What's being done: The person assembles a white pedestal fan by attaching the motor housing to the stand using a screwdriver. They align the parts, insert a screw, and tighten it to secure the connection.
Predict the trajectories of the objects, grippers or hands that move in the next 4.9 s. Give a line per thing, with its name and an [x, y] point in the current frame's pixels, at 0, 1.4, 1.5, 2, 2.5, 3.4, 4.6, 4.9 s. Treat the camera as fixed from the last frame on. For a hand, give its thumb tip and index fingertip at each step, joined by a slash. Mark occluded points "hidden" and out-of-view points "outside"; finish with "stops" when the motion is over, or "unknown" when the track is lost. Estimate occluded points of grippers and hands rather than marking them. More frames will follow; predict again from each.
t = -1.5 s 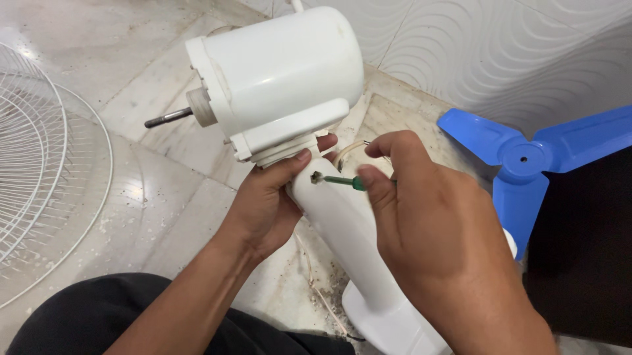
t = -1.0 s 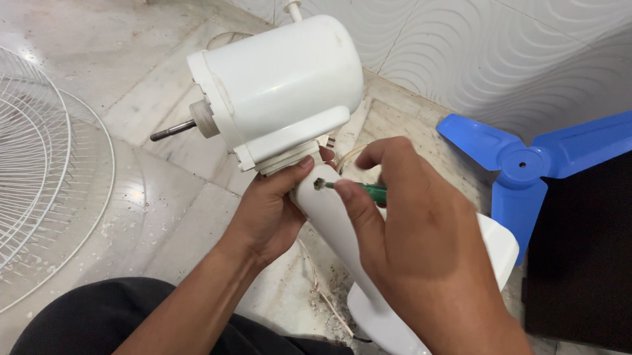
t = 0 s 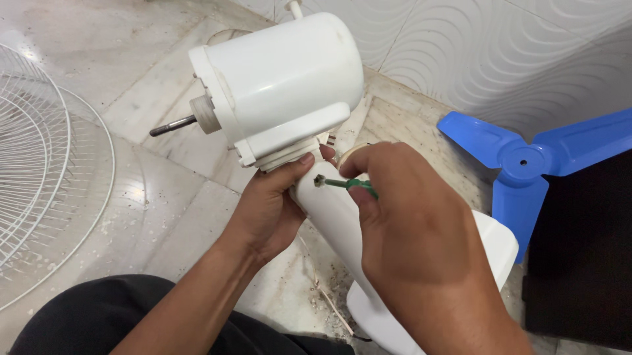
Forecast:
green screwdriver: [362, 186] [371, 187] [360, 188] [343, 187] [351, 188] [354, 185] [369, 183] [367, 181]
right hand: [351, 192]/[354, 172] [364, 187]/[379, 157] [365, 184]/[365, 164] [356, 198]/[330, 180] [355, 184]/[360, 163] [344, 190]/[345, 172] [342, 189]/[346, 177] [345, 195]/[352, 178]

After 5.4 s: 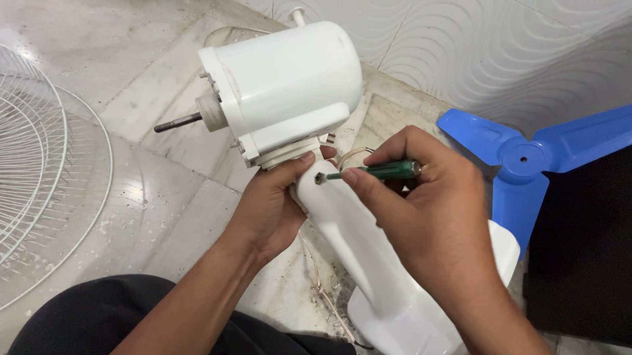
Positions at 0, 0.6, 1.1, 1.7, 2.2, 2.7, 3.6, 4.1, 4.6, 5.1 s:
green screwdriver: [377, 173] [375, 181] [355, 181] [369, 181] [385, 177] [358, 183] [356, 179] [342, 185] [342, 183] [364, 180]
small metal screw: [321, 178] [320, 177] [320, 180] [313, 179] [318, 187] [306, 184] [317, 174] [317, 174] [319, 178] [321, 179]
right hand: [349, 177]/[372, 176] [359, 180]/[392, 196] [351, 166]/[361, 162] [359, 171]/[364, 153] [371, 159]/[372, 130] [350, 154]/[358, 160] [345, 190]/[354, 158] [352, 196]/[333, 177] [349, 183]/[350, 158] [340, 178]/[363, 166]

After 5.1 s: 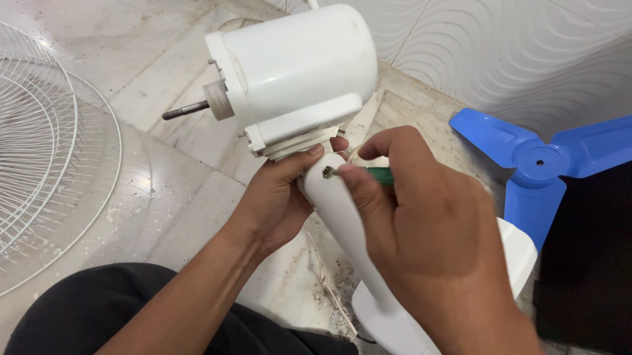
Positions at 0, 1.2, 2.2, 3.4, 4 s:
green screwdriver: [373, 175] [357, 182] [365, 179] stops
right hand: [348, 172]/[373, 161] [360, 179]/[396, 203] [363, 184]/[363, 160] [346, 180]/[367, 171] [357, 189]/[377, 182]

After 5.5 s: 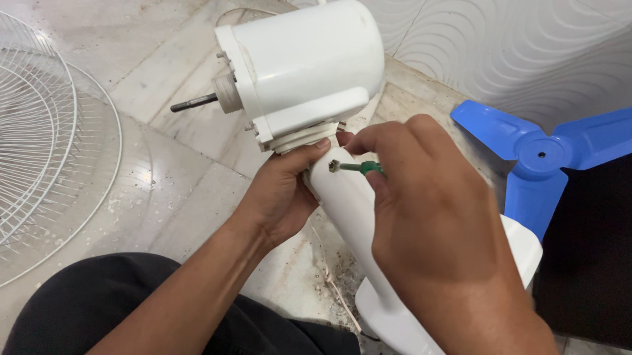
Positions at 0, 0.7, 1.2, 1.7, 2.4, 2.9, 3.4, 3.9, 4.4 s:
green screwdriver: [370, 168] [380, 165] [377, 170] [393, 172] [384, 169] [387, 166] [380, 174] stops
right hand: [367, 177]/[357, 145] [352, 172]/[374, 127] [378, 161]/[382, 145] [390, 171]/[436, 190] [362, 160]/[399, 184] [369, 164]/[404, 176] [368, 175]/[401, 180] [366, 161]/[410, 192] [377, 177]/[392, 171]

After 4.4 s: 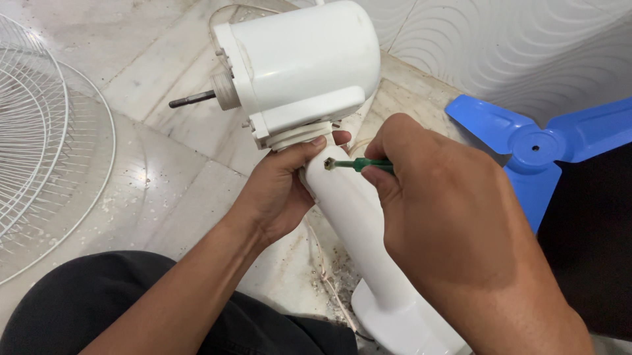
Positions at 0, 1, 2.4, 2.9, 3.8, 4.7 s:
right hand: [370, 171]/[385, 165] [372, 172]/[361, 145] [370, 174]/[404, 189] [357, 181]/[377, 171] [333, 163]/[368, 160] [373, 169]/[390, 160]

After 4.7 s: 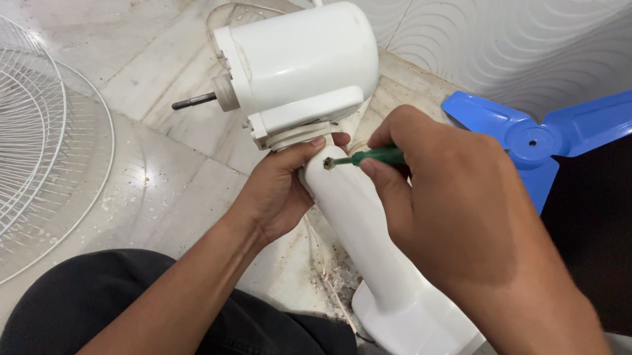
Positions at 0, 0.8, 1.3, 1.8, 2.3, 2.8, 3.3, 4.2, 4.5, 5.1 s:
white fan body with motor housing and stand: [333, 152] [332, 153] [335, 153] [333, 153] [336, 153] [340, 148] [338, 153] [336, 150] [341, 151] [331, 122]
green screwdriver: [375, 157] [376, 164] [387, 160] [360, 170] [373, 163] [378, 158] [390, 158] [371, 153] [381, 154] [364, 138]
small metal screw: [329, 163] [328, 165] [329, 165] [328, 165] [330, 165] [332, 171] [331, 164] [333, 155] [336, 159] [335, 129]
left hand: [318, 138]/[335, 133] [319, 139]/[335, 132] [319, 140]/[336, 133] [318, 139]/[335, 132] [320, 138]/[343, 137] [324, 137]/[341, 128] [324, 138]/[347, 140] [322, 136]/[341, 134] [326, 135]/[341, 120] [320, 111]/[324, 94]
right hand: [371, 166]/[388, 156] [358, 170]/[385, 169] [370, 164]/[410, 173] [351, 173]/[358, 161] [354, 155]/[363, 126] [369, 173]/[367, 148] [376, 150]/[387, 112] [353, 162]/[355, 127] [375, 145]/[375, 123] [388, 156]/[376, 144]

